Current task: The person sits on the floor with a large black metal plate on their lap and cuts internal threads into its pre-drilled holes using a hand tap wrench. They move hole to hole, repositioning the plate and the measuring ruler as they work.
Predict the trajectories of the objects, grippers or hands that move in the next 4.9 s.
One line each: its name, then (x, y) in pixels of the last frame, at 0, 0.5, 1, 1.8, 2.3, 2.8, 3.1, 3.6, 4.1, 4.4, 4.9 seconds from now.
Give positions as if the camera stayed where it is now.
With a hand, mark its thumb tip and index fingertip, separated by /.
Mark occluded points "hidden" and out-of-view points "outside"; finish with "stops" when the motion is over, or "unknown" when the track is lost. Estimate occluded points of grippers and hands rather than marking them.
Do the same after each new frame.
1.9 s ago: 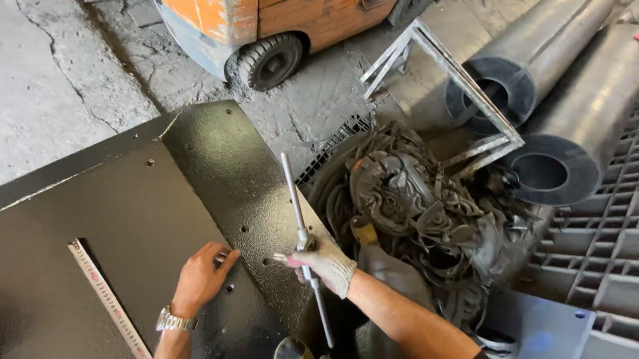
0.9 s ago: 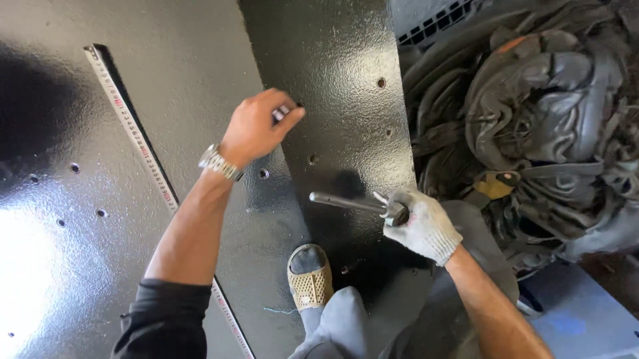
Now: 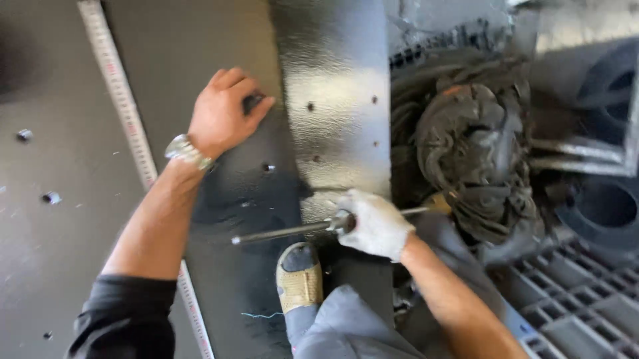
silver T-handle tap wrench with tap: (345, 221) (359, 190) (354, 189) (344, 189) (358, 179) (336, 195) (340, 194) (342, 189) (324, 197) (333, 174) (343, 187)
left hand: (270, 100)/(256, 98) (270, 128)/(255, 94) (285, 124)/(262, 74) (278, 124)/(259, 77) (294, 228)/(291, 218) (333, 228)/(336, 232) (324, 241)/(316, 232) (354, 254)/(334, 231) (304, 213)/(309, 199) (311, 161)/(308, 159) (325, 263)/(314, 245)
right hand: (343, 236)/(345, 222) (364, 197)/(359, 185) (358, 203)/(356, 186) (337, 206)/(338, 187) (342, 168)/(346, 170) (351, 205)/(310, 177) (346, 199)/(328, 182) (339, 185)/(345, 189) (315, 197)/(336, 147) (327, 190)/(343, 189) (355, 141)/(378, 127)

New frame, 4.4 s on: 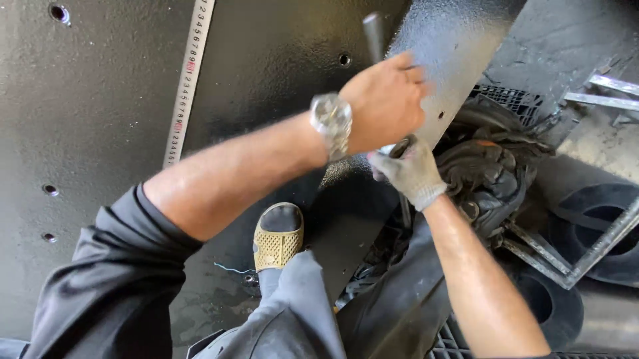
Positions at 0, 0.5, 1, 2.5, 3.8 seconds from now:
silver T-handle tap wrench with tap: (393, 145) (401, 163) (394, 176) (406, 165) (396, 152)
left hand: (395, 121)/(391, 117) (343, 219)/(337, 197) (412, 97)/(422, 65) (336, 157)/(328, 153) (250, 19)/(250, 21)
right hand: (370, 154)/(377, 162) (442, 131)/(459, 132) (341, 210)/(314, 214) (395, 69)/(419, 84) (461, 70)/(491, 64)

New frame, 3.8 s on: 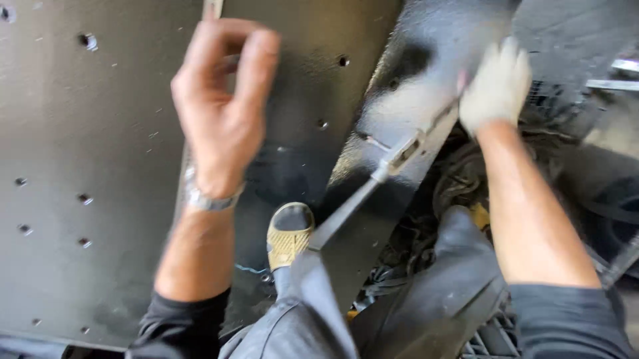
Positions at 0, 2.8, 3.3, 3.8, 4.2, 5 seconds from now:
silver T-handle tap wrench with tap: (403, 154) (405, 115) (375, 138) (376, 175) (367, 170) (359, 172)
left hand: (264, 41)/(263, 43) (407, 114)/(406, 102) (358, 147)/(357, 134) (351, 184)/(349, 180) (342, 180)/(337, 168) (370, 262)/(364, 255)

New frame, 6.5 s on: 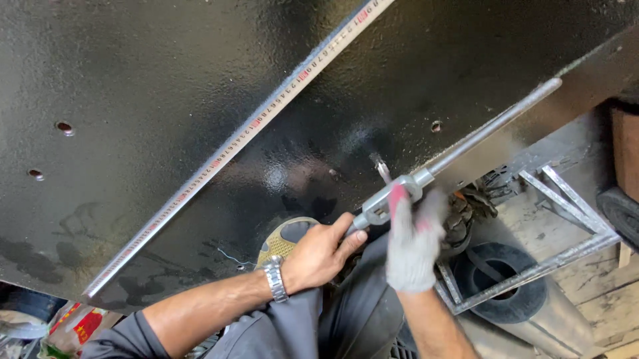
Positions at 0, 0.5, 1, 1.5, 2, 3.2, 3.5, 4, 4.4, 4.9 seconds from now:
silver T-handle tap wrench with tap: (390, 200) (391, 192) (406, 188) (412, 174) (391, 209) (403, 199) (404, 218) (397, 229) (412, 221) (398, 199)
left hand: (365, 236)/(353, 234) (361, 215)/(344, 208) (364, 240)/(356, 226) (344, 195)/(333, 181) (330, 229)/(332, 210) (367, 247)/(363, 235) (343, 198)/(344, 182) (337, 229)/(340, 212) (306, 205)/(303, 196) (353, 205)/(345, 175)
right hand: (398, 191)/(412, 189) (391, 205)/(396, 175) (399, 164)/(392, 165) (459, 179)/(470, 161) (388, 224)/(381, 176) (384, 189)/(387, 175) (391, 213)/(370, 196) (388, 225)/(362, 210) (399, 208)/(379, 195) (397, 186)/(380, 168)

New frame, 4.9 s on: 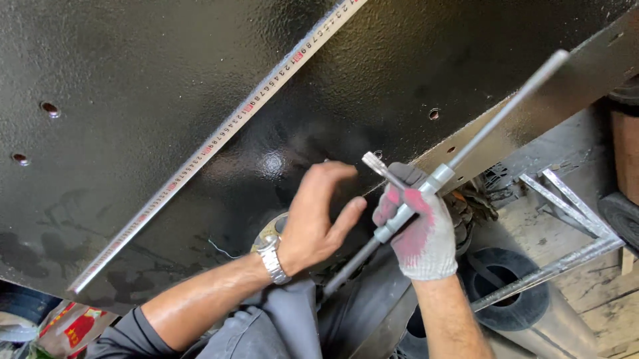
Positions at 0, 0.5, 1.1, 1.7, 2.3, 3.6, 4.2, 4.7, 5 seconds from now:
silver T-handle tap wrench with tap: (413, 204) (398, 190) (359, 184) (367, 174) (436, 163) (409, 201) (408, 194) (413, 176) (431, 177)
left hand: (366, 209)/(359, 177) (369, 188)/(363, 181) (367, 158)/(360, 179) (384, 138)/(386, 160) (460, 152)/(386, 172) (327, 238)/(336, 219) (347, 228)/(330, 220) (354, 235)/(348, 227) (376, 232)/(374, 223)
right hand: (413, 191)/(395, 171) (433, 203)/(391, 185) (385, 238)/(390, 241) (383, 235)/(381, 244) (406, 195)/(418, 178) (407, 197)/(416, 193) (415, 203)/(402, 165) (392, 199)/(397, 183) (409, 158)/(414, 162)

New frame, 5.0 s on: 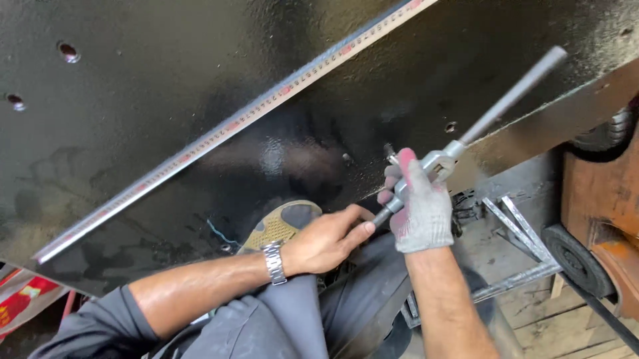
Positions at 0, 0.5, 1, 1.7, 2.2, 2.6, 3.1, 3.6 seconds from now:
silver T-handle tap wrench with tap: (423, 177) (422, 188) (413, 170) (400, 176) (404, 166) (390, 164) (370, 161) (389, 171)
left hand: (371, 227)/(367, 220) (367, 231)/(371, 220) (378, 222)/(383, 197) (326, 249)/(314, 251) (239, 81)/(239, 82) (214, 81)/(214, 84) (254, 114)/(252, 114) (184, 133)/(191, 135)
right hand: (403, 158)/(406, 163) (413, 207)/(400, 167) (382, 169)/(389, 163) (468, 115)/(499, 94) (316, 202)/(287, 212) unknown

